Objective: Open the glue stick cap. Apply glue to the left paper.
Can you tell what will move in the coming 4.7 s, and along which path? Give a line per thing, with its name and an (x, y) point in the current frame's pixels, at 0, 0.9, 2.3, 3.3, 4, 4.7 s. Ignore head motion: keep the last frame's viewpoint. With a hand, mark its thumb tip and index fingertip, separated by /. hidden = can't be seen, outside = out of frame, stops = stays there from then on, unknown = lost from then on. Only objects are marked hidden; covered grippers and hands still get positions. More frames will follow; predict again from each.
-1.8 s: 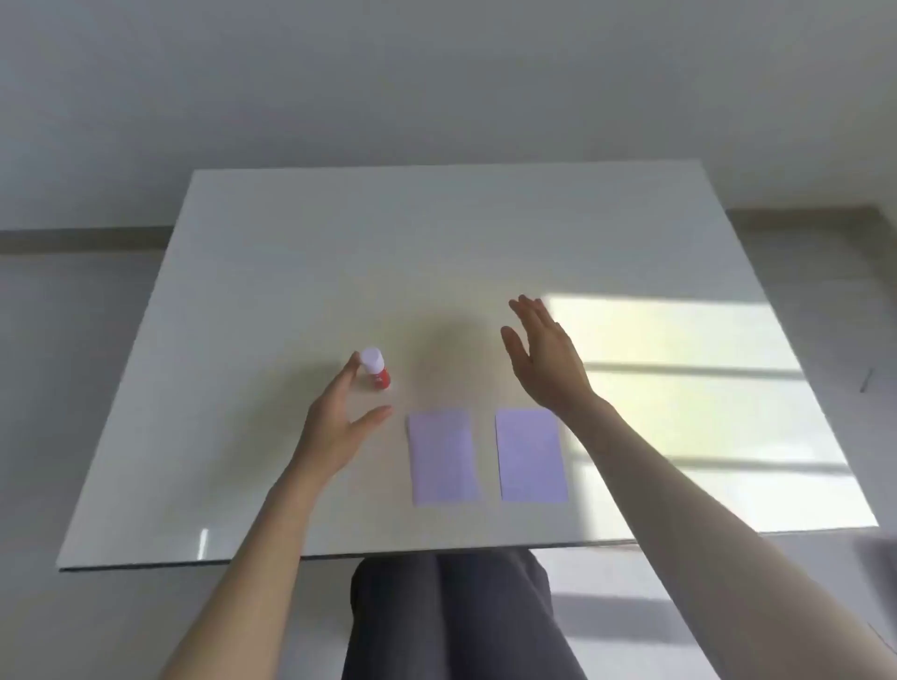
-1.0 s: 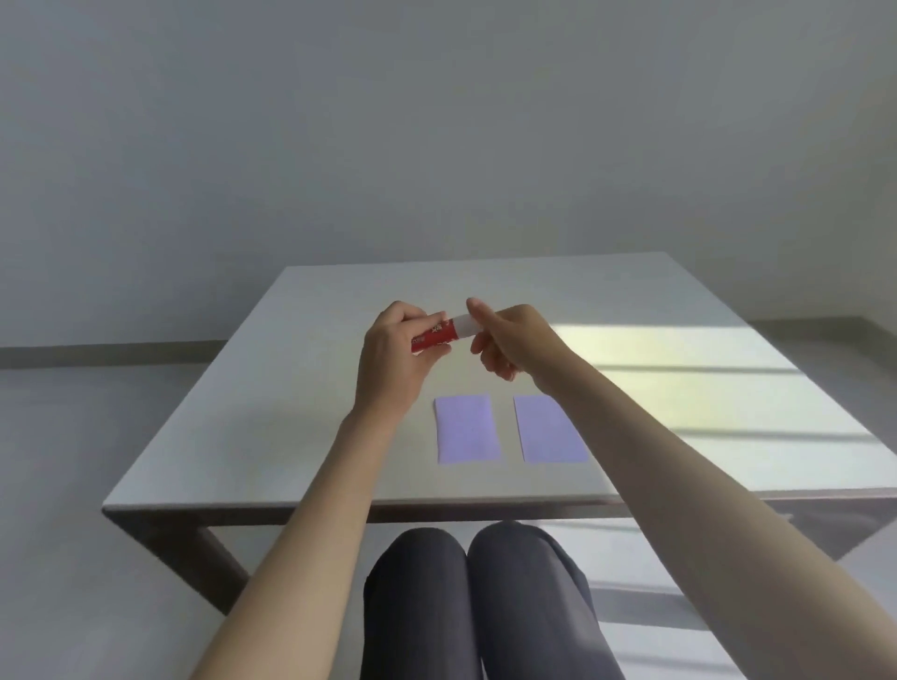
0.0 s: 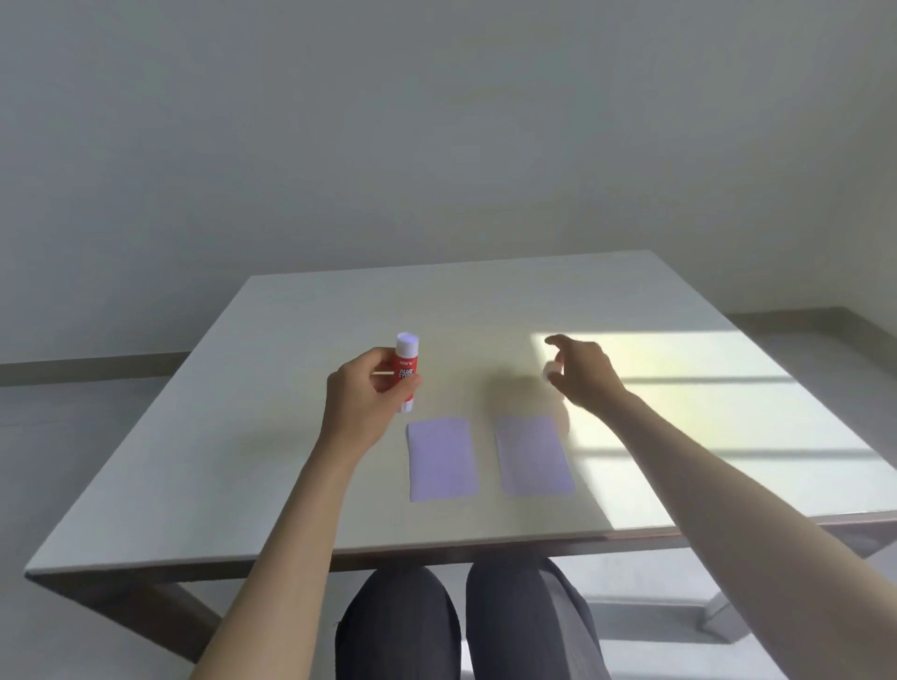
red glue stick: (405, 372) (442, 344) (474, 352) (467, 412) (492, 445) (483, 402)
left hand: (413, 377)/(412, 373) (448, 330)/(444, 333) (422, 428)/(407, 375) (422, 482)/(418, 414) (424, 487)/(419, 420) (421, 487)/(416, 421)
right hand: (555, 368)/(550, 342) (473, 349)/(453, 388) (485, 348)/(486, 353) (460, 416)/(463, 413) (490, 450)/(483, 447) (491, 398)/(487, 400)

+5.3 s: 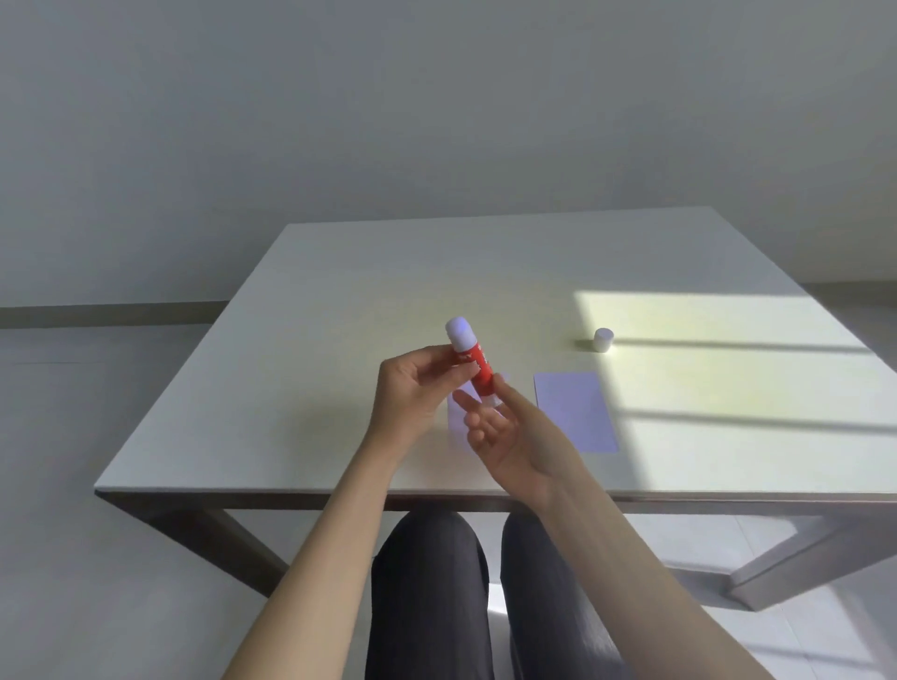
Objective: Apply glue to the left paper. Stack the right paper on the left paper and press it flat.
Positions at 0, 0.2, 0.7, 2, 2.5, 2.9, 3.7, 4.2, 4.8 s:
red glue stick: (472, 359) (430, 309) (423, 325) stops
purple paper sheet: (462, 416) (462, 416) (462, 416) (550, 366) (585, 399) (585, 404) (555, 412) (520, 400) (514, 413)
left hand: (473, 364)/(478, 354) (432, 311)/(440, 321) (427, 317)/(429, 334) (514, 374)/(512, 379) (547, 397)/(542, 411) (545, 400)/(539, 410) (527, 411)/(525, 378) (501, 438)/(495, 374) (498, 440)/(490, 371)
right hand: (486, 379)/(471, 386) (490, 408)/(486, 395) (496, 432)/(474, 419) (589, 387)/(578, 395) (612, 415)/(617, 424) (609, 421)/(612, 429) (590, 422)/(566, 390) (503, 458)/(492, 404) (521, 397)/(520, 357)

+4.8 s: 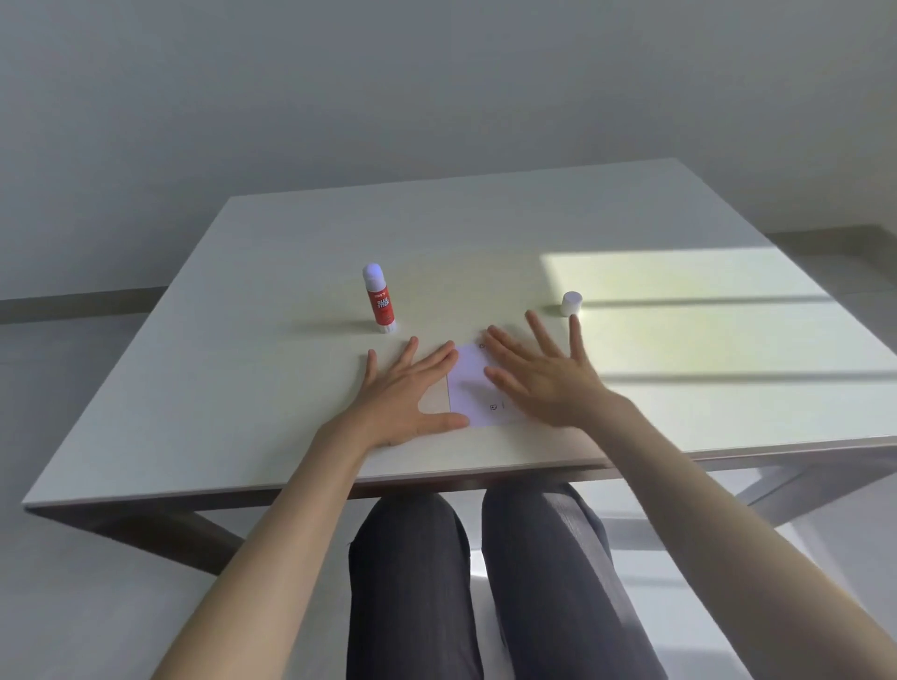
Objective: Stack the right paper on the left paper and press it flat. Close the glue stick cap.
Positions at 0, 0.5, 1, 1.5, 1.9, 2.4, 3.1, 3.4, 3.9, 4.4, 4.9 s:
red glue stick: (380, 300) (380, 300) (380, 300) (380, 300) (391, 299) (454, 280) (458, 292) (443, 293) (404, 301) (420, 313) (432, 323)
white glue stick cap: (570, 303) (570, 303) (570, 303) (570, 303) (570, 303) (570, 303) (570, 303) (570, 303) (536, 298) (489, 291) (460, 314)
left hand: (467, 416)/(456, 344) (468, 416)/(456, 344) (467, 417)/(457, 345) (388, 330)/(387, 320) (396, 291)/(403, 317) (457, 269)/(468, 269) (461, 276)/(472, 278) (445, 276)/(453, 283) (432, 301)/(401, 302) (442, 317)/(413, 312) (453, 331)/(430, 321)
right hand: (488, 369)/(486, 327) (488, 382)/(490, 331) (472, 439)/(463, 372) (500, 396)/(495, 335) (512, 373)/(523, 328) (484, 312)/(461, 324) (475, 336)/(494, 333) (478, 308)/(444, 338) (517, 317)/(536, 262) (499, 301)/(488, 276) (466, 292)/(485, 333)

